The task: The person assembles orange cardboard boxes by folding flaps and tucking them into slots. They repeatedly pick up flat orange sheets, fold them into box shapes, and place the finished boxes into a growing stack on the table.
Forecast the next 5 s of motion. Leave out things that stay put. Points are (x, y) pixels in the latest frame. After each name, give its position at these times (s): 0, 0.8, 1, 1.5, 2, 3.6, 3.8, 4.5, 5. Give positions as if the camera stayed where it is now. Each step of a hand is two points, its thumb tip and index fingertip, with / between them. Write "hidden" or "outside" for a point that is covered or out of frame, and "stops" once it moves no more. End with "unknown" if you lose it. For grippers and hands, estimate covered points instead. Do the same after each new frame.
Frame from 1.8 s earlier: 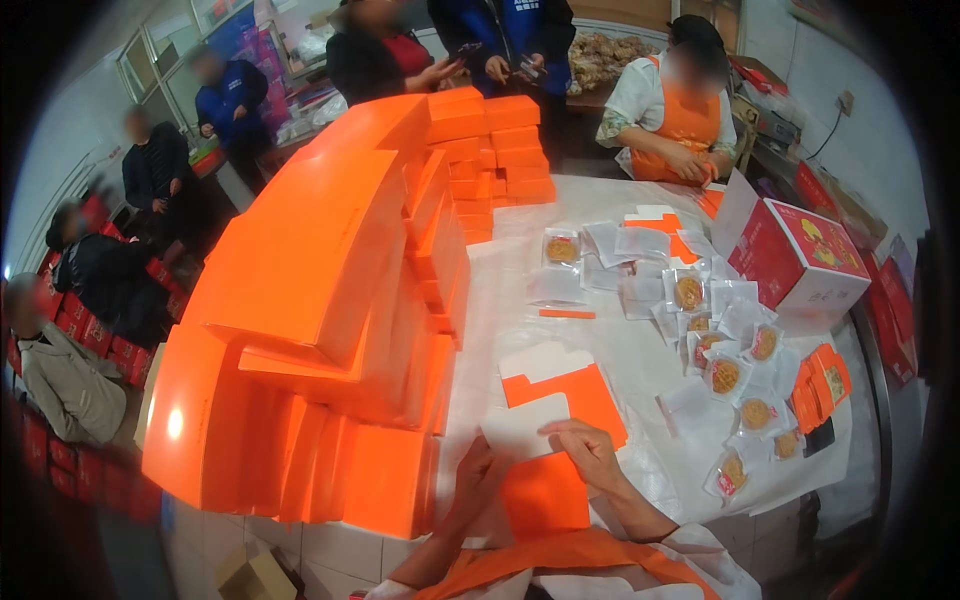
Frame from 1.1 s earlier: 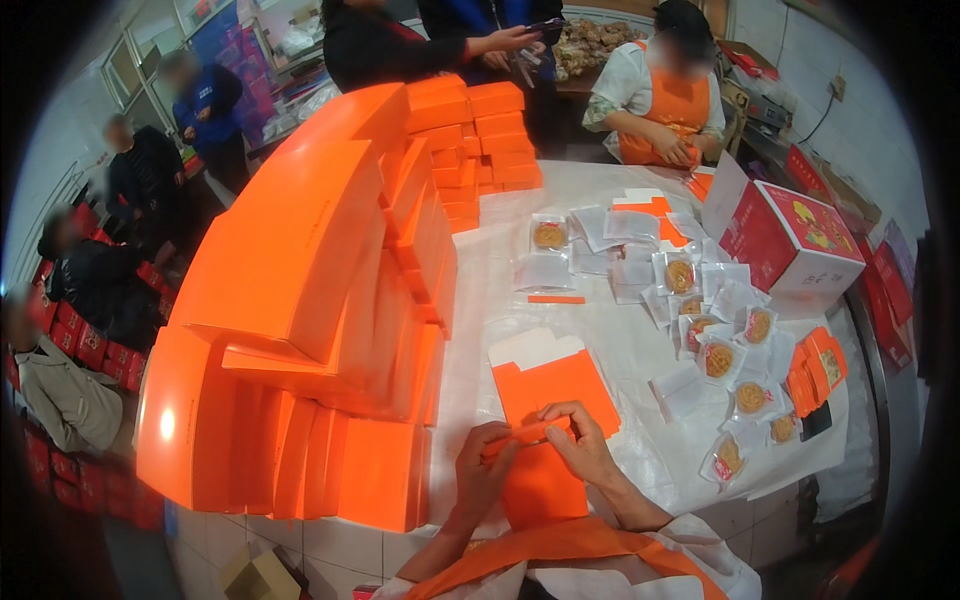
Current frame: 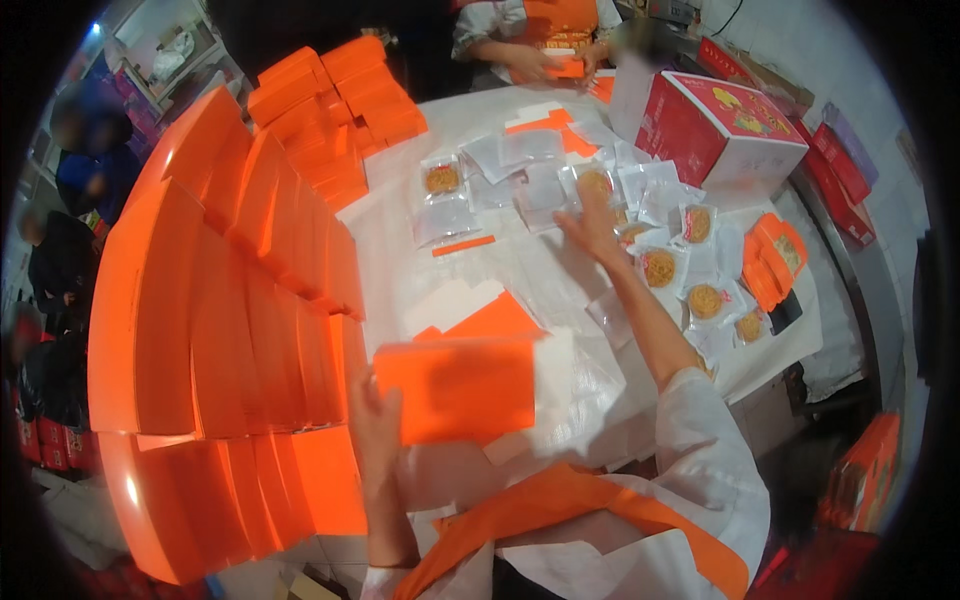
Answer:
orange cardboard box: (456, 390) (464, 381) (471, 387) (456, 389) (479, 406) (474, 466) stops
mooncake in clear and white wrapper: (593, 184) (564, 269) (535, 345) hidden hidden hidden hidden hidden hidden
left hand: (402, 393)/(386, 376) (424, 404)/(416, 393) (430, 404)/(424, 401) (414, 408)/(411, 403) (456, 435)/(436, 418) (436, 433)/(426, 426) (430, 434)/(426, 427) (424, 438)/(436, 434) (425, 437)/(435, 433)
right hand: (557, 220)/(575, 184) (606, 251)/(603, 239) (550, 326)/(545, 303) (522, 343)/(512, 326) (513, 373)/(504, 360) (470, 415)/(467, 401) (469, 416)/(463, 411) (472, 414)/(464, 413) (481, 424)/(471, 417)

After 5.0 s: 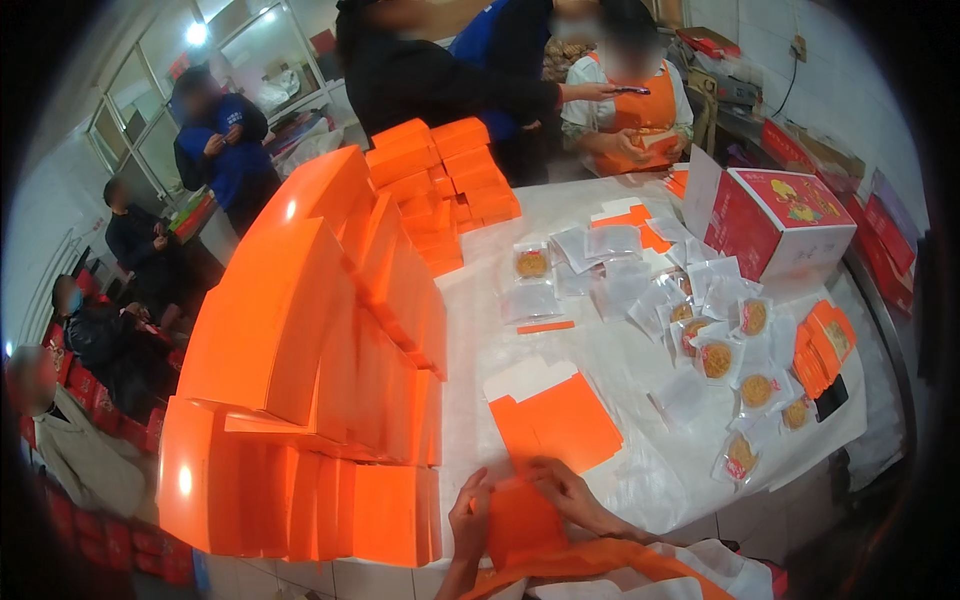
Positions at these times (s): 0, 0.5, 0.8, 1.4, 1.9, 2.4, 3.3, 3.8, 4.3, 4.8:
orange cardboard box: (525, 520) (534, 497) (448, 547) (381, 511) stops
orange cardboard box: (555, 423) (555, 423) (555, 423) (555, 423) (551, 429) (549, 417) (542, 454) (507, 433) (542, 494) (552, 496)
left hand: (483, 490)/(493, 488) (506, 538)/(477, 507) (426, 593)/(386, 564) (404, 559)/(363, 556) (529, 455)/(499, 437) (519, 432)/(529, 438) (535, 471)/(539, 454) (480, 461)/(478, 451) (529, 494)/(527, 473) (514, 475)/(511, 468)
right hand: (539, 486)/(531, 478) (581, 455)/(572, 443) (499, 478)/(483, 463) (448, 507)/(428, 484) (560, 447)/(569, 414) (572, 462)/(567, 442) (554, 487)/(548, 465) (566, 515)/(549, 510) (556, 453)/(549, 444) (573, 450)/(569, 449)

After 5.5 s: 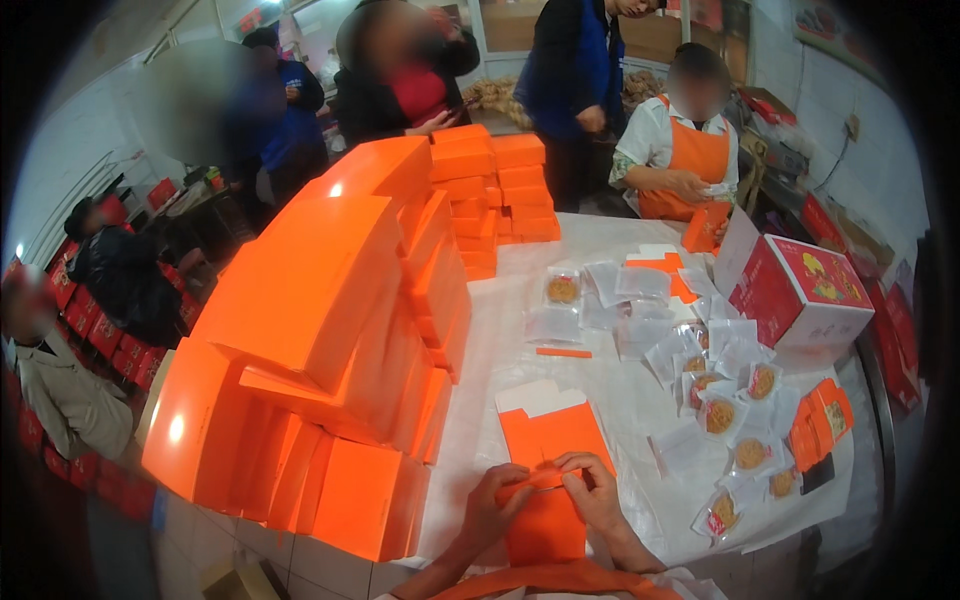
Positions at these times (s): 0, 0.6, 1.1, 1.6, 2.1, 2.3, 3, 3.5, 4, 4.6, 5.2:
orange cardboard box: (545, 520) (547, 515) (524, 479) (509, 466) (518, 461) (505, 466) (522, 475) (527, 533) stops
mooncake in white-backed wrapper: (641, 334) (641, 334) (641, 334) (634, 337) (583, 411) (558, 409) hidden hidden hidden hidden hidden
left hand: (525, 490)/(521, 477) (515, 497)/(516, 484) (476, 466)/(458, 467) (461, 472)/(456, 468) (474, 479)/(446, 462) (458, 483)/(432, 463) (470, 502)/(462, 485) (505, 513)/(505, 489) (511, 468)/(516, 477) (502, 506)/(489, 494) (507, 498)/(507, 490)
right hand: (564, 479)/(563, 470) (564, 477)/(557, 472) (614, 358)/(618, 332) (645, 351)/(640, 327) (593, 416)/(607, 393) (577, 431)/(575, 420) (576, 467)/(569, 450) (550, 499)/(536, 487) (561, 487)/(554, 491) (555, 501)/(560, 490) (548, 494)/(547, 489)

